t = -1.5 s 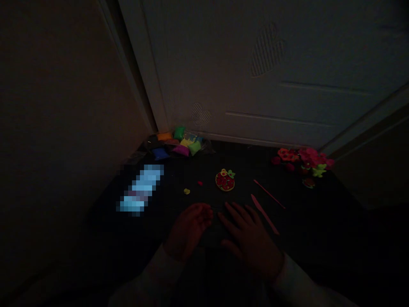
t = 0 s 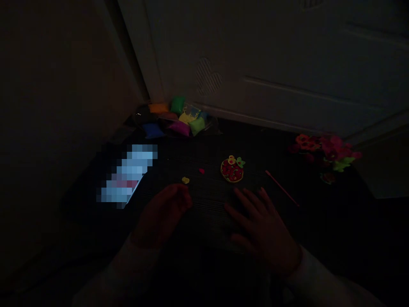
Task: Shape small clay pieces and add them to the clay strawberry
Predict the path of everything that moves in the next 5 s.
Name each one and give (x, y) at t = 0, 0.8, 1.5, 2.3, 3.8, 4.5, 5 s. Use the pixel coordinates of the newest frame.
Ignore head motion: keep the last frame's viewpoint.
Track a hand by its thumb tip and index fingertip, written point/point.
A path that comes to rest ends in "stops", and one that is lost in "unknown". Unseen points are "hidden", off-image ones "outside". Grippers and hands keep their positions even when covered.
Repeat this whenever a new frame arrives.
right hand: (231, 239)/(222, 210) (231, 240)/(222, 210) (232, 237)/(224, 207) (231, 233)/(224, 206) (231, 228)/(225, 202) (229, 233)/(221, 206) (231, 223)/(228, 197)

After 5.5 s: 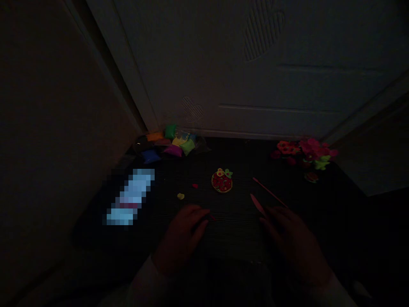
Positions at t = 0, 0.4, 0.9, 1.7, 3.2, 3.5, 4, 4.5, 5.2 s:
pink plastic clay knife: (261, 210) (250, 211) (221, 212) (220, 216) hidden (221, 209) (222, 214) (223, 214) (229, 210)
left hand: (206, 221)/(212, 211) (213, 218)/(218, 220) (204, 217)/(211, 212) (202, 222)/(216, 215) (204, 227)/(216, 216) (196, 217)/(202, 205) (209, 211)/(213, 227) (218, 216)/(218, 227) (212, 212)/(213, 211)
right hand: (264, 218)/(263, 208) (260, 212)/(254, 213) (227, 210)/(225, 213) (223, 213)/(224, 217) unknown

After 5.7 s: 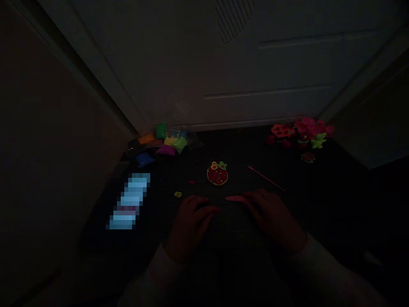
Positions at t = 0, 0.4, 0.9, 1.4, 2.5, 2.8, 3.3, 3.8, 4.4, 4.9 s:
pink plastic clay knife: (239, 200) (236, 201) (222, 205) (211, 214) (211, 213) (210, 208) (223, 202) (228, 208) (228, 210) (225, 212)
small red clay strip: hidden hidden hidden hidden hidden hidden (215, 198) (221, 204) (222, 205) (219, 207)
left hand: (209, 213)/(216, 207) (211, 216)/(219, 210) (204, 216)/(209, 214) (192, 218)/(197, 213) (196, 222)/(206, 215) (188, 216)/(192, 204) (206, 205)/(202, 190) (214, 203)/(218, 197) (213, 206)/(220, 204) (212, 209)/(216, 207)
right hand: (246, 203)/(240, 197) (242, 203)/(238, 206) (227, 201)/(229, 204) (215, 210)/(218, 212) (211, 212)/(216, 212) (215, 208)/(219, 213) (225, 198)/(228, 211) (226, 201)/(228, 214) (226, 203)/(231, 218) (223, 206)/(228, 221)

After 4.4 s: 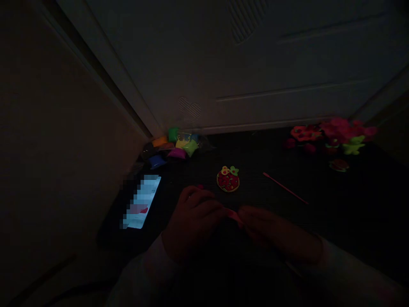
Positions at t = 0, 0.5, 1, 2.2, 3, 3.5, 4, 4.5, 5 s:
pink plastic clay knife: (238, 219) (235, 221) (264, 204) (268, 206) stops
left hand: (222, 213)/(229, 211) (220, 216)/(224, 214) (220, 221)/(224, 220) (223, 233)/(224, 219) (221, 234)/(223, 220) (223, 236)/(225, 223) (226, 235)/(228, 219) (226, 237)/(228, 221) (225, 238)/(227, 223)
right hand: (236, 212)/(241, 227) (233, 214)/(238, 230) (269, 209)/(268, 209) (235, 237)/(228, 219) (237, 237)/(231, 219) (235, 235)/(229, 220) stops

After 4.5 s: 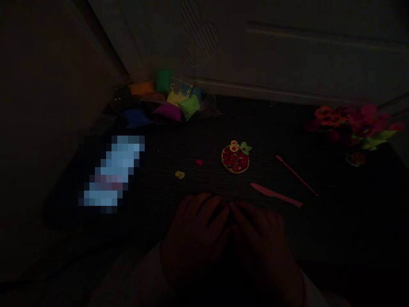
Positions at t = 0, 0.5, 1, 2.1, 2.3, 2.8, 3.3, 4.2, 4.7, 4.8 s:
small red clay strip: (228, 205) (228, 205) (228, 206) (227, 208) (227, 208) (227, 208) (226, 209) (221, 211) stops
left hand: (227, 227)/(229, 209) (226, 228)/(228, 210) (225, 228)/(228, 211) (224, 229)/(227, 214) (225, 230)/(226, 214) (224, 228)/(227, 213) (223, 230)/(225, 216) (212, 225)/(216, 215) (209, 224)/(214, 215) (208, 224)/(214, 215)
right hand: (237, 227)/(229, 209) (237, 227)/(229, 208) (237, 228)/(228, 210) (237, 231)/(228, 212) (237, 231)/(227, 213) (238, 231)/(229, 213) (235, 231)/(227, 213) (231, 235)/(221, 215) (232, 237)/(221, 218) (234, 235)/(224, 215)

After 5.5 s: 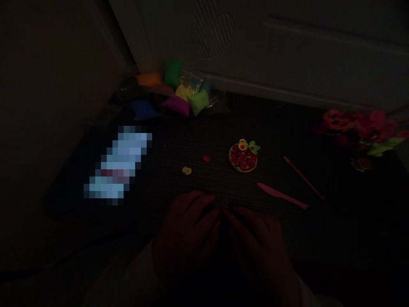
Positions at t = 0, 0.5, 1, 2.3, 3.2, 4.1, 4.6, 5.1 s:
small red clay strip: (224, 211) (233, 206) (240, 210) (244, 169) hidden (249, 162) (249, 163) (255, 168)
left hand: (215, 220)/(220, 211) (215, 220)/(220, 212) (224, 208)/(229, 200) (239, 175)/(243, 173) (242, 181)/(254, 180) (241, 177)/(247, 178) (241, 178)/(248, 184) (240, 178)/(246, 186)
right hand: (235, 229)/(226, 212) (243, 216)/(237, 200) (247, 210)/(241, 207) (268, 177)/(249, 167) (263, 188)/(252, 175) (265, 171)/(249, 164) (260, 172)/(246, 163) (268, 189)/(258, 174)

